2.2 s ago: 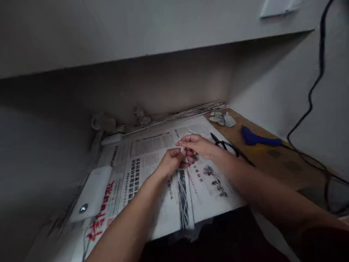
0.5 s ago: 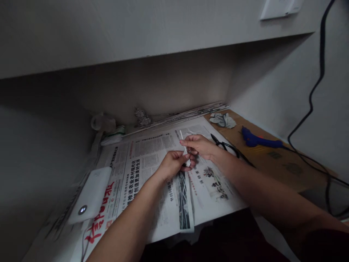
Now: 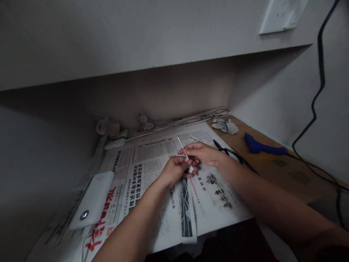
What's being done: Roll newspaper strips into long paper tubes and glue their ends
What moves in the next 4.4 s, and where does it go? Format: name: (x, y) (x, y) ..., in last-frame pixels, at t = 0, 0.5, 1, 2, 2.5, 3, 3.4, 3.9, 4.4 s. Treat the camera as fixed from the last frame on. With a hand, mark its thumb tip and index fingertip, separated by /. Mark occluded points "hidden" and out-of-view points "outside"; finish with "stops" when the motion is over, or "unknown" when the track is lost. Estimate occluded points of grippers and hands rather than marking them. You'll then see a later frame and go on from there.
newspaper strip rolled into a thin tube: (188, 160) (187, 157) (187, 156) (187, 154) (184, 152) (183, 148) (183, 146) (177, 142) (170, 141)
left hand: (195, 160)/(197, 163) (196, 160)/(197, 164) (196, 161)/(197, 165) (196, 161)/(198, 166) (194, 160)/(197, 165) (194, 159)/(196, 164) (194, 160)/(196, 164) (190, 156)/(193, 161) (186, 153)/(190, 157)
right hand: (182, 150)/(183, 154) (182, 149)/(185, 152) (183, 148)/(183, 151) (183, 149)/(186, 152) (183, 150)/(182, 154) (182, 154)/(182, 156) (183, 151)/(183, 154) (215, 127)/(220, 122) (217, 122)/(224, 121)

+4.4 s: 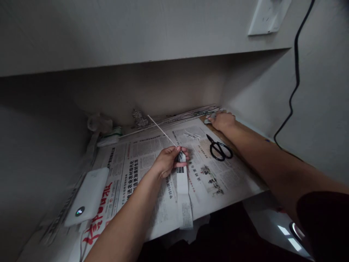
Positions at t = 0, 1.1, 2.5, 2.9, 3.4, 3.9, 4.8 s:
newspaper strip rolled into a thin tube: (166, 136) (177, 137) (180, 133) (180, 131) (179, 131) (179, 126) (179, 123)
left hand: (182, 147)/(186, 150) (188, 153)/(191, 157) (191, 154)/(192, 158) (189, 153)/(191, 157) (191, 154)/(193, 158) stops
right hand: (210, 118)/(216, 117) (176, 143)/(179, 145) (178, 141)/(181, 143) (180, 139)/(180, 142) (180, 141)/(179, 145) stops

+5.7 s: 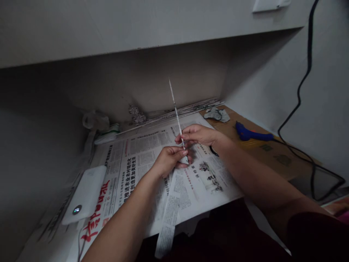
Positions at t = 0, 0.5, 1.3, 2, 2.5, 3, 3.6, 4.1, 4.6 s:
newspaper strip rolled into a thin tube: (177, 116) (179, 116) (177, 114) (177, 111) (178, 109) (177, 109) (175, 108) (176, 110) (182, 107)
right hand: (180, 137)/(178, 140) (180, 134)/(181, 136) (180, 137)/(177, 138) (179, 141)/(178, 141) (181, 139)/(178, 139) (180, 143)/(178, 145) (213, 116)/(213, 116) (205, 115)/(206, 112) (179, 136)/(177, 141)

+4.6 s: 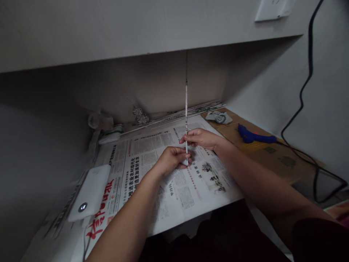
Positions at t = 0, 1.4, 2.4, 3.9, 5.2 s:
newspaper strip rolled into a thin tube: (187, 109) (190, 107) (188, 105) (196, 104) (207, 100)
left hand: (193, 155)/(194, 155) (192, 157)/(193, 156) (193, 158)/(194, 155) (191, 158)/(192, 152) (180, 147)/(176, 144)
right hand: (183, 137)/(181, 142) (185, 140)/(185, 140) (186, 139)/(185, 140) (186, 137)/(189, 137) (185, 129)/(184, 133)

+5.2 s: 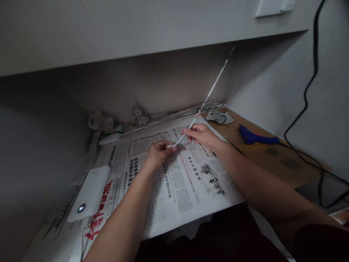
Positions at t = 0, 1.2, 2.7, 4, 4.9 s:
newspaper strip rolled into a thin tube: (206, 100) (196, 133) (179, 176) (190, 189) (184, 183)
left hand: (178, 148)/(175, 145) (116, 133)/(118, 134) (122, 134)/(126, 136) (133, 133)/(137, 137) (135, 133)/(138, 137)
right hand: (183, 130)/(183, 134) (178, 136)/(177, 136) (176, 185)/(181, 186) (162, 163)/(161, 175) (158, 154)/(157, 163)

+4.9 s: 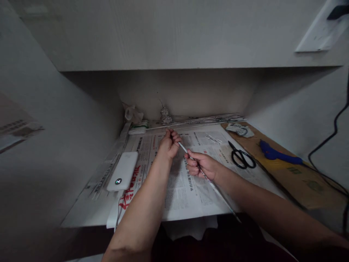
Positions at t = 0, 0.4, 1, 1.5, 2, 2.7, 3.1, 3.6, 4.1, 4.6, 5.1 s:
left hand: (167, 129)/(171, 132) (168, 128)/(172, 131) (176, 130)/(179, 133) (178, 130)/(180, 134) (181, 129)/(184, 132) (180, 130)/(184, 132) (182, 131)/(186, 134) (182, 132)/(186, 135) (186, 134)/(188, 134) (186, 134)/(188, 134) (188, 135)/(190, 136)
right hand: (187, 150)/(186, 157) (183, 146)/(185, 155) (188, 145)/(186, 153) (188, 146)/(189, 153) (191, 144)/(193, 150) (189, 145)/(189, 152) (189, 144)/(189, 153) (187, 147)/(189, 152) (189, 143)/(188, 151) stops

